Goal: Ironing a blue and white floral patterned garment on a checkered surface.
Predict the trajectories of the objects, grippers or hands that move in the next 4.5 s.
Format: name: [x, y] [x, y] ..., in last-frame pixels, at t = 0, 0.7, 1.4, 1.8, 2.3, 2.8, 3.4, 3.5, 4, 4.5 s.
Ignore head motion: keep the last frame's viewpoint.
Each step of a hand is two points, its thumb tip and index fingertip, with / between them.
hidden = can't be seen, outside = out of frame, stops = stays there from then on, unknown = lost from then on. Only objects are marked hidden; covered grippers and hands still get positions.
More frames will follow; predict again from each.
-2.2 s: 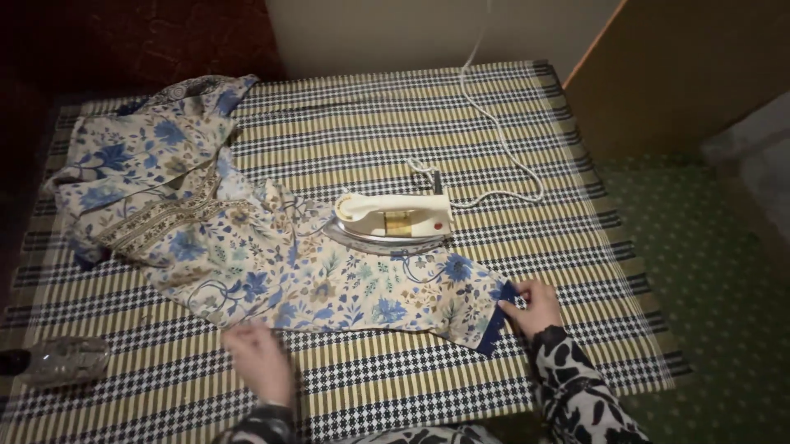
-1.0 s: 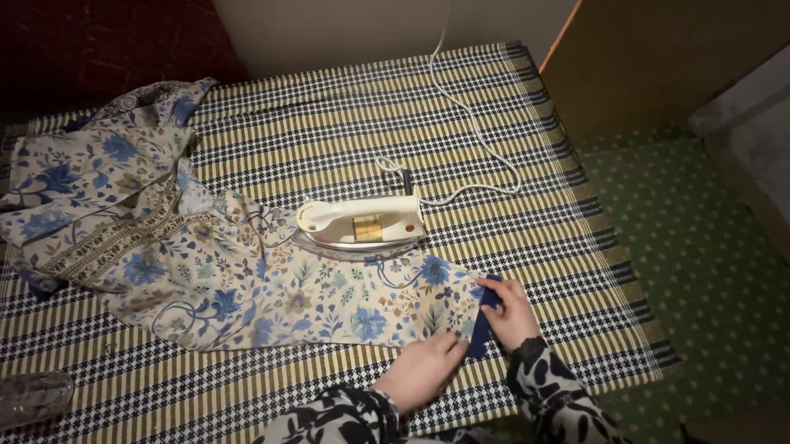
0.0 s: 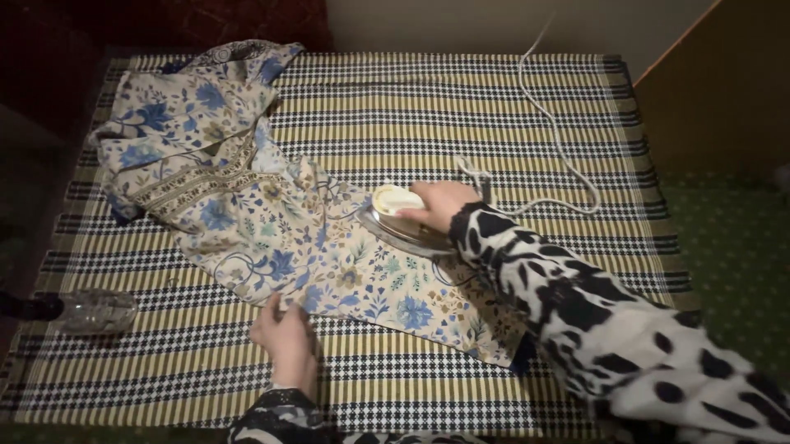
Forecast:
cream electric iron: [417, 220] [449, 259] [505, 264] [502, 287] [499, 297] [492, 303] [488, 303] [488, 304] [493, 283] [448, 285]
blue and white floral garment: [274, 210] [274, 210] [286, 229] [304, 222] [294, 211] stops
left hand: [297, 304]/[276, 295] [325, 329]/[298, 317] [481, 353]/[486, 366] [499, 351]/[506, 369] [416, 364]/[365, 339] [410, 361]/[362, 335] [410, 361]/[361, 335] [407, 361]/[359, 334] [303, 285]/[276, 295] [295, 312]/[294, 310]
right hand: [396, 215]/[417, 206] [434, 263]/[449, 245] [527, 292]/[514, 260] [521, 323]/[508, 284] [519, 334]/[497, 296] [507, 343]/[491, 302] [505, 344]/[486, 301] [506, 344]/[492, 302] [482, 309]/[487, 275] [425, 306]/[434, 271]

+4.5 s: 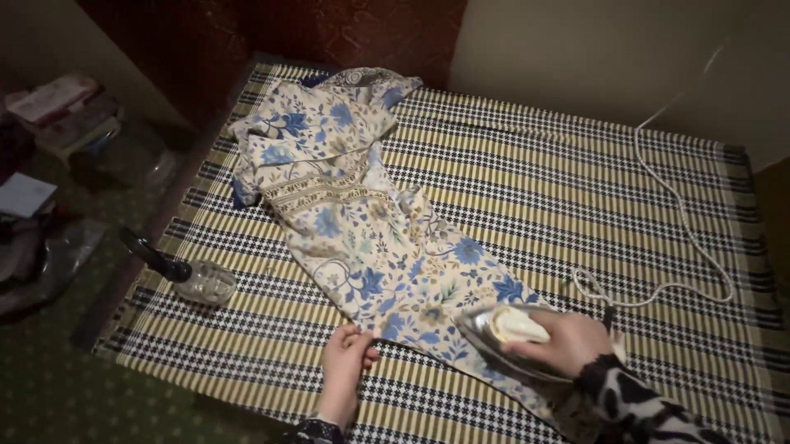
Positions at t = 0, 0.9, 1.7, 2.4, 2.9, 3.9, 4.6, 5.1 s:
cream electric iron: [525, 340] [502, 331] [457, 319] [466, 344] [443, 332] [563, 354] [629, 350] [611, 392]
blue and white floral garment: [383, 234] [363, 231] [372, 238] [372, 238] [372, 238] [372, 238] [401, 260] [430, 274]
left hand: [369, 333]/[366, 330] [422, 236]/[434, 220] [363, 299]/[359, 268] [360, 309]/[360, 283] [354, 306]/[354, 277] [522, 409]/[524, 413] [582, 438]/outside [557, 440]/outside
right hand: [506, 357]/[514, 323] [480, 322]/[501, 304] [437, 307]/[460, 297] [451, 371]/[468, 343] [425, 352]/[446, 327] [558, 377]/[556, 343] [634, 370]/[619, 345] [613, 420]/[599, 380]

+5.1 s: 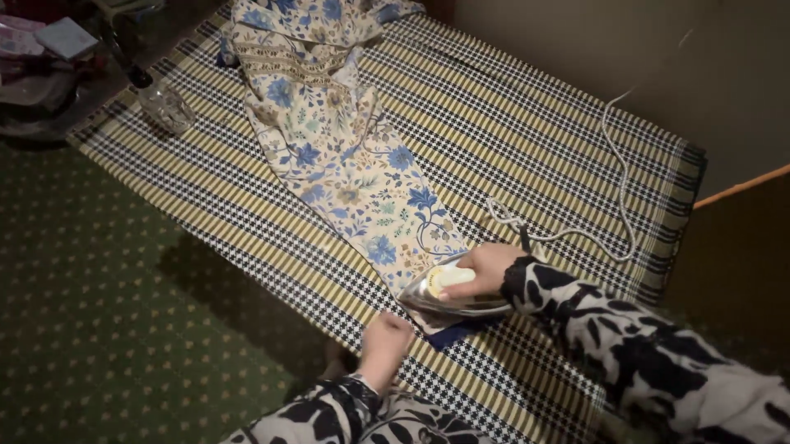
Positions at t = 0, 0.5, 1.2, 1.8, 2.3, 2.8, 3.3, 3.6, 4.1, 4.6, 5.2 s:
cream electric iron: [459, 287] [472, 294] [494, 316] [504, 310] [465, 327] [522, 281] [448, 292] [443, 272] [363, 220] [345, 217] [467, 221]
blue and white floral garment: [336, 131] [336, 131] [334, 141] [339, 132] [339, 132] [339, 132] [339, 132] [339, 132] [339, 132] [321, 119] [336, 133]
left hand: [409, 324]/[409, 331] [352, 277]/[333, 239] [355, 237]/[355, 228] [338, 246]/[343, 234] [337, 242]/[341, 231] [334, 230]/[337, 218] [313, 198]/[313, 179] [309, 203]/[307, 176] [286, 181]/[288, 166] [349, 121]/[362, 119] [377, 148]/[388, 140]
right hand: [445, 299]/[460, 284] [458, 314]/[475, 299] [484, 332]/[502, 322] [492, 322]/[513, 313] [442, 328]/[463, 312] [510, 249]/[524, 269] [436, 286]/[459, 281] [431, 268]/[446, 262] [345, 211]/[373, 213] [320, 220]/[351, 216] [472, 192]/[486, 213]

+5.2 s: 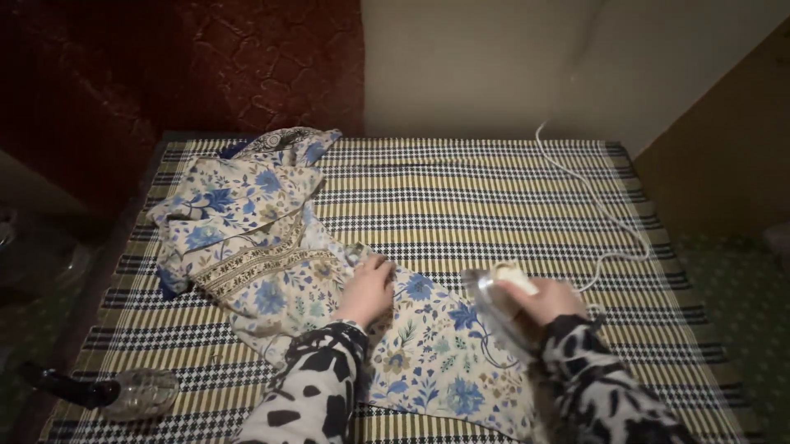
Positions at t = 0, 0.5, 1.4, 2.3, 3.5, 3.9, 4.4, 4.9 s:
cream electric iron: [512, 308] [618, 310] [618, 310] [618, 310] [618, 310] [610, 295] [599, 343] [604, 384]
blue and white floral garment: [323, 286] [321, 293] [296, 250] [299, 268] [306, 289] [297, 295] stops
left hand: [387, 286]/[390, 272] [387, 273]/[387, 268] [314, 334]/[315, 330] [306, 385]/[305, 375] [321, 363]/[301, 350] [383, 299]/[375, 290] [383, 293]/[370, 289] [381, 296]/[377, 281]
right hand: [504, 283]/[518, 290] [535, 325]/[540, 300] [528, 338]/[527, 331] [463, 253]/[457, 251] [549, 371]/[547, 338] [604, 288]/[603, 274] [604, 305]/[605, 329] [596, 360]/[597, 368]

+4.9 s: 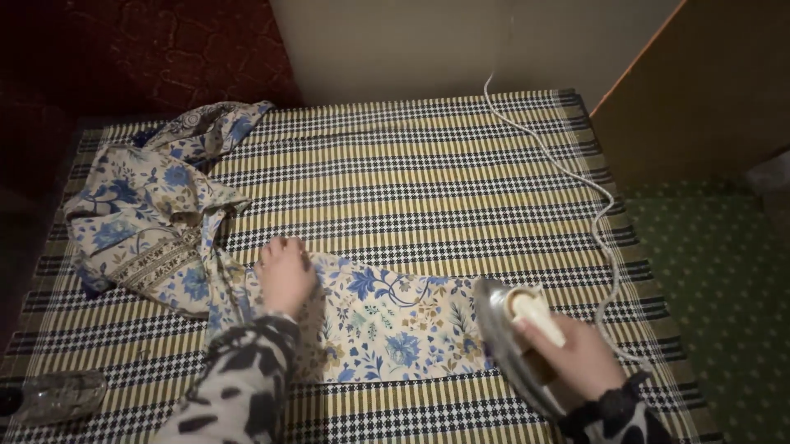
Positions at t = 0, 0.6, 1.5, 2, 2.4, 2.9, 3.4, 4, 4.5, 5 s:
cream electric iron: [533, 345] [519, 391] [474, 302] [501, 374] [467, 313] [469, 352] [436, 372] [381, 348] stops
blue and white floral garment: [237, 281] [237, 282] [248, 289] [236, 303] [241, 292] [235, 284] [233, 287] [229, 297] [228, 292] [227, 290]
left hand: [311, 275]/[308, 260] [275, 344]/[259, 335] [263, 366]/[258, 372] [251, 372]/[249, 372] [258, 358]/[258, 364] [263, 364]/[265, 364] [261, 368]/[263, 371] [261, 370]/[268, 362] [254, 364]/[259, 362] [253, 364]/[257, 359]
right hand: [521, 323]/[528, 330] [509, 388]/[509, 381] [457, 268]/[481, 276] [485, 337]/[499, 351] [450, 268]/[471, 276] [459, 324]/[475, 328] [423, 351]/[441, 343] [424, 293]/[450, 269] [542, 366]/[577, 327] [547, 373]/[587, 332]

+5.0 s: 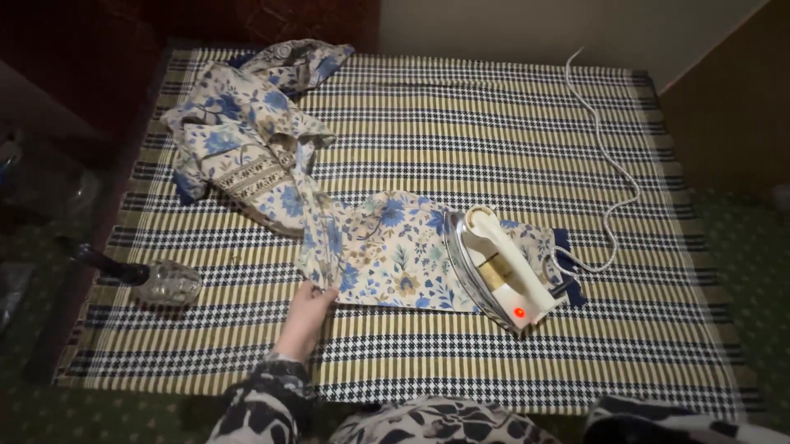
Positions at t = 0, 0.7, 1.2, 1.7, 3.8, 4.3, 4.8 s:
cream electric iron: [502, 270] [485, 269] [444, 286] [414, 273] [448, 273] stops
blue and white floral garment: [321, 218] [314, 220] [313, 220] [306, 218] [307, 219] stops
left hand: [337, 288]/[335, 287] [328, 296]/[321, 282] [325, 258]/[334, 258] [283, 262]/[251, 261] [360, 219]/[350, 213] stops
right hand: [694, 284]/[721, 262] [480, 241]/[497, 250] [427, 276]/[452, 263] [399, 255]/[425, 249] unknown

